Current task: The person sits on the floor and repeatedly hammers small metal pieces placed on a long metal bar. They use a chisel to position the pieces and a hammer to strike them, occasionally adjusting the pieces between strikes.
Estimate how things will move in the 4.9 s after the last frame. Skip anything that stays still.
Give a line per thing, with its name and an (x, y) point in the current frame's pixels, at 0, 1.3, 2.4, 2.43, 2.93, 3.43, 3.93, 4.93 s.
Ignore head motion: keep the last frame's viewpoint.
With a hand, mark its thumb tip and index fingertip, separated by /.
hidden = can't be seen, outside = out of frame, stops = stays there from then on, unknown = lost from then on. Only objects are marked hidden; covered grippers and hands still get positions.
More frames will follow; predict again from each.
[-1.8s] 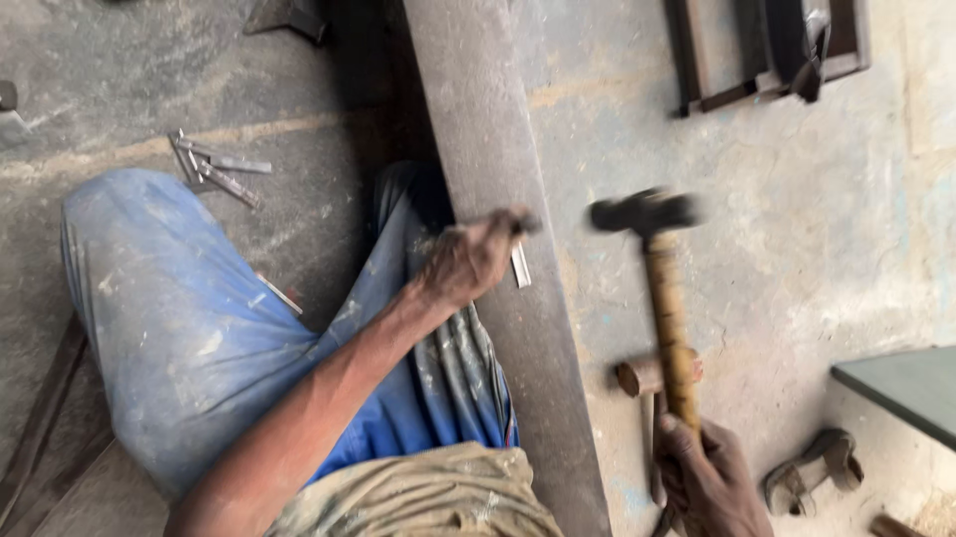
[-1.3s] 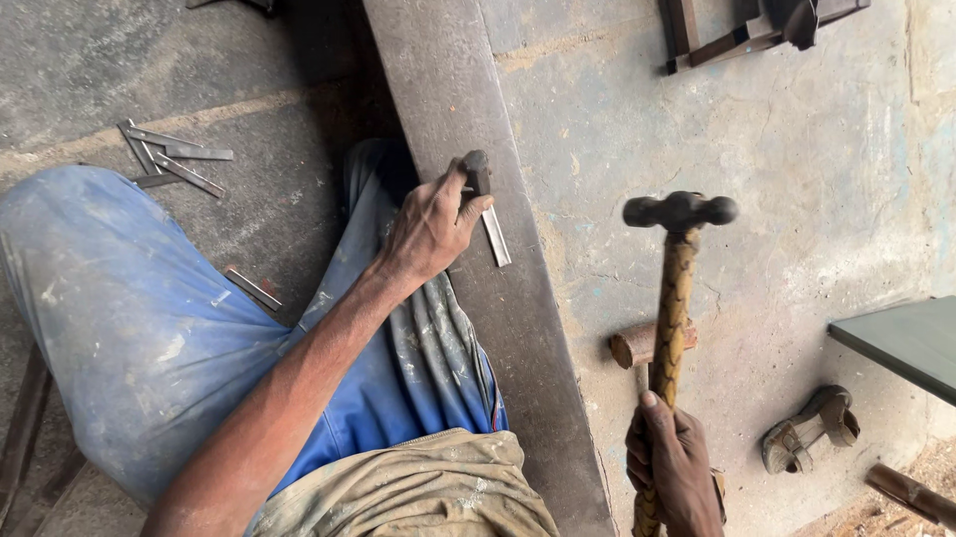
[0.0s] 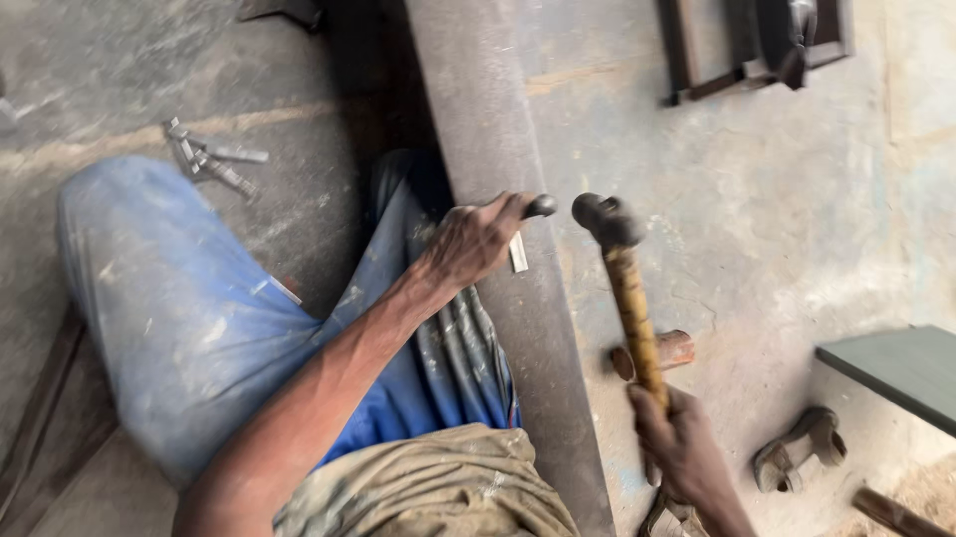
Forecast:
ball-peen hammer with yellow patterned handle: (633, 321) (855, 466) (531, 241) stops
dark steel pointed chisel: (535, 207) (529, 213) (58, 105) (56, 117) (23, 153) (23, 187) (30, 167) (455, 205)
small flat metal strip: (518, 251) (518, 251) hidden hidden (383, 226) (267, 171) stops
small flat metal strip: (285, 291) (285, 291) (285, 291) (285, 291) (285, 291) (288, 288) (286, 285) (539, 254)
left hand: (518, 210)/(526, 195) (516, 220)/(521, 199) outside/(13, 71) outside/(5, 85) outside outside outside (471, 216)/(464, 199)
right hand: (660, 400)/(660, 439) (770, 441)/(742, 440) (491, 172)/(495, 135) (491, 167)/(489, 132) (373, 230)/(359, 211) (322, 296)/(265, 265) (274, 273)/(259, 254) (563, 288)/(582, 268)

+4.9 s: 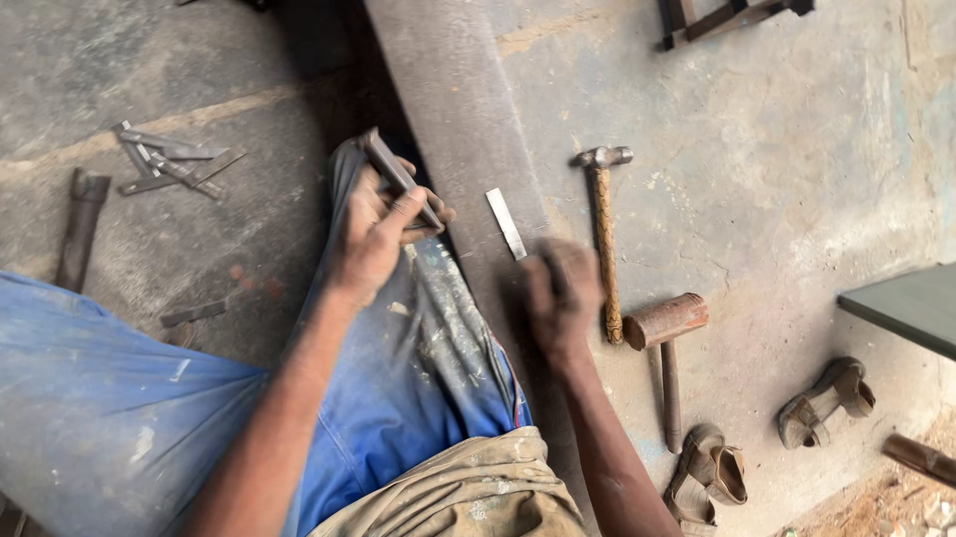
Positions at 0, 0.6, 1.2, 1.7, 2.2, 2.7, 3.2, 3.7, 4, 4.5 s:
ball-peen hammer with yellow patterned handle: (605, 239) (628, 249) (616, 323) (652, 338) (744, 371) (660, 315) (615, 304) (641, 321) (624, 329) (631, 293)
dark steel pointed chisel: (400, 179) (465, 150) (489, 147) (494, 143) (496, 141) (498, 138) (500, 136) (499, 136) (498, 135) (521, 311)
left hand: (418, 189)/(412, 172) (505, 202)/(452, 161) (506, 208)/(459, 152) (510, 207)/(461, 151) (507, 201)/(464, 172) (494, 189)/(464, 181) (487, 182)/(471, 175) (501, 194)/(469, 181) (501, 195)/(466, 182) (516, 293)/(506, 283)
right hand: (533, 256)/(552, 234) (614, 261)/(613, 271) (610, 380)/(606, 392) (614, 367)/(611, 383) (707, 426)/(700, 459) (634, 364)/(626, 374) (603, 350)/(595, 344) (608, 353)/(604, 372) (600, 362)/(594, 379) (613, 331)/(620, 357)

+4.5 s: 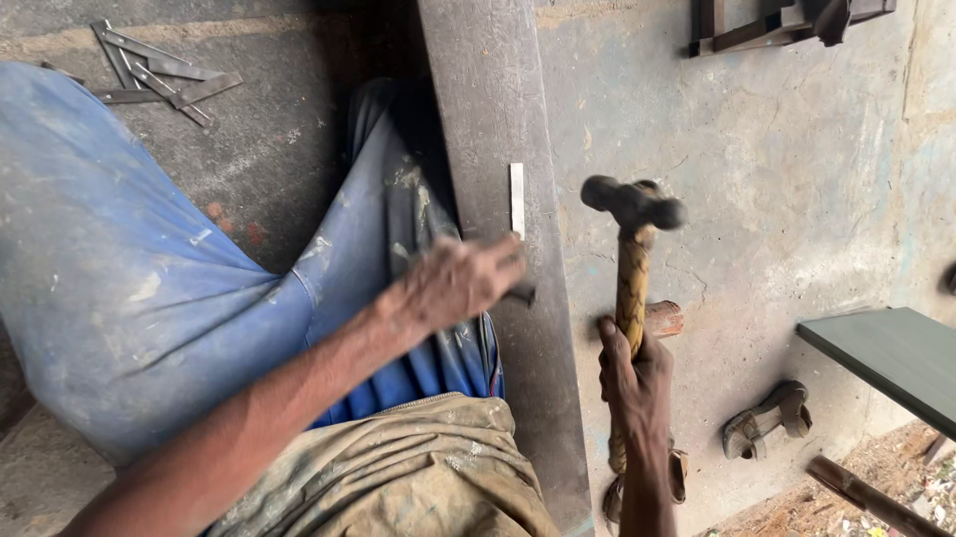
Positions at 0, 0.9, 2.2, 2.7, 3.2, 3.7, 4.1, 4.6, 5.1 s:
ball-peen hammer with yellow patterned handle: (632, 291) (571, 262) (610, 276) (578, 278) (563, 283) (549, 285) (541, 290) stops
dark steel pointed chisel: (518, 292) (509, 294) (542, 188) (469, 169) (444, 126) (446, 149) (436, 169) (432, 193) (435, 195)
small flat metal strip: (517, 200) (515, 202) (523, 216) (498, 216) stops
left hand: (516, 275)/(507, 263) (488, 280)/(511, 247) (519, 165)/(509, 177) (483, 187)/(477, 184) (473, 153)/(449, 116) (467, 169)/(456, 133) (460, 188)/(441, 152) (456, 206)/(438, 177) (458, 210)/(439, 180)
right hand: (605, 325)/(605, 352) (576, 296)/(574, 317) (601, 285)/(612, 315) (575, 295)/(582, 314) (552, 295)/(568, 297) (540, 301)/(548, 297) (536, 310)/(540, 310) (533, 315)/(537, 313) (531, 309)/(533, 314)

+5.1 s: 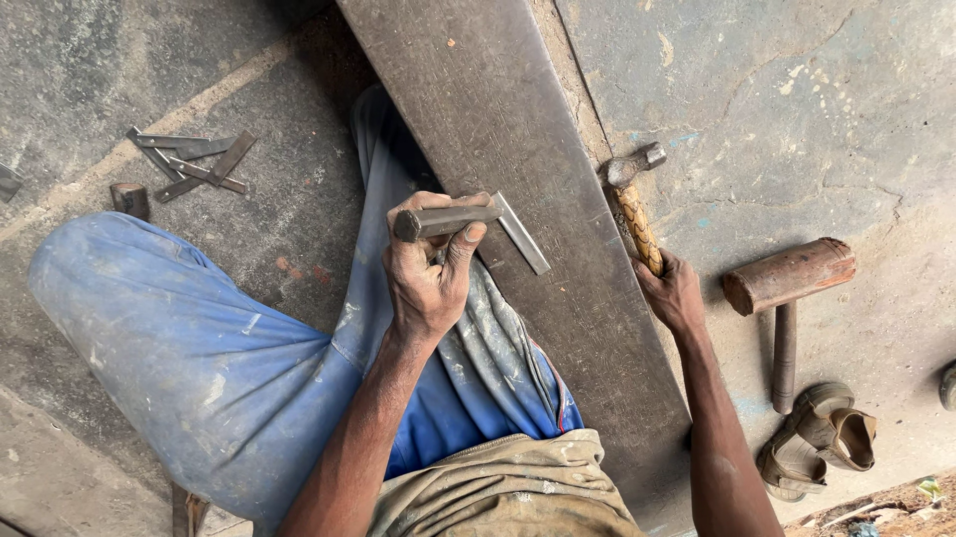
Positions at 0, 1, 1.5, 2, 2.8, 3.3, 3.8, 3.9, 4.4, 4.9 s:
ball-peen hammer with yellow patterned handle: (642, 234) (644, 231) (794, 296) outside (757, 338) (719, 334) (719, 338) (714, 336) outside (744, 230)
dark steel pointed chisel: (444, 219) (453, 218) (503, 186) (541, 181) (468, 143) (487, 132) (499, 138) (503, 145) (544, 184) (308, 121)
left hand: (478, 227)/(443, 201) (486, 223)/(460, 200) (508, 196)/(502, 166) (530, 193)/(526, 157) (500, 169)/(488, 144) (513, 164)/(498, 145) (516, 171)/(499, 145) (520, 173)/(504, 149) (531, 190)/(530, 159) (342, 141)/(338, 113)
right hand: (633, 262)/(639, 263) (638, 263)/(655, 268) (738, 350)/(742, 356) (836, 492)/(834, 462) (743, 367)/(738, 403) (708, 366)/(709, 398) (712, 368)/(712, 401) (703, 367)/(706, 398) (767, 404)/(769, 433) (726, 251)/(739, 275)

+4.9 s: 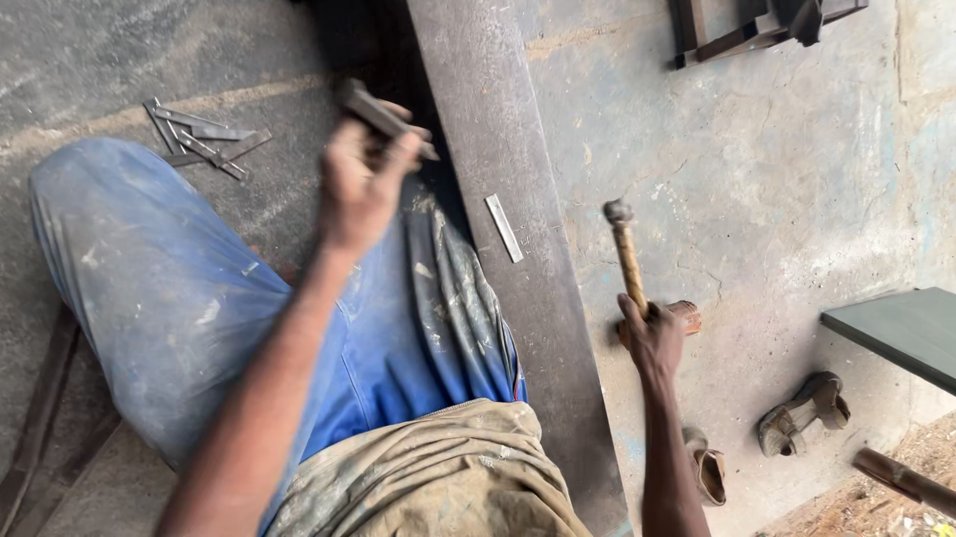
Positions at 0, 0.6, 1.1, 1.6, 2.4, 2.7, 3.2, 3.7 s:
ball-peen hammer with yellow patterned handle: (633, 283) (579, 256) (579, 256) (579, 256) (579, 256) (603, 267) (612, 251) (622, 233)
dark steel pointed chisel: (385, 119) (111, 40) outside outside (158, 92) (190, 85) (499, 142) (523, 163)
small flat metal strip: (503, 228) (483, 197) (230, 87) stops
small flat metal strip: hidden hidden (142, 300) (170, 292) (514, 221) stops
left hand: (408, 137)/(404, 122) (75, 22)/(76, 9) outside outside (166, 107)/(166, 109) (230, 69)/(226, 101) (512, 155)/(507, 151) (522, 183)/(533, 180)
right hand: (621, 302)/(628, 323) (495, 212)/(504, 205) (235, 140)/(247, 86) (242, 268)/(230, 246) (619, 198)/(625, 207) (597, 273)/(611, 268) unknown

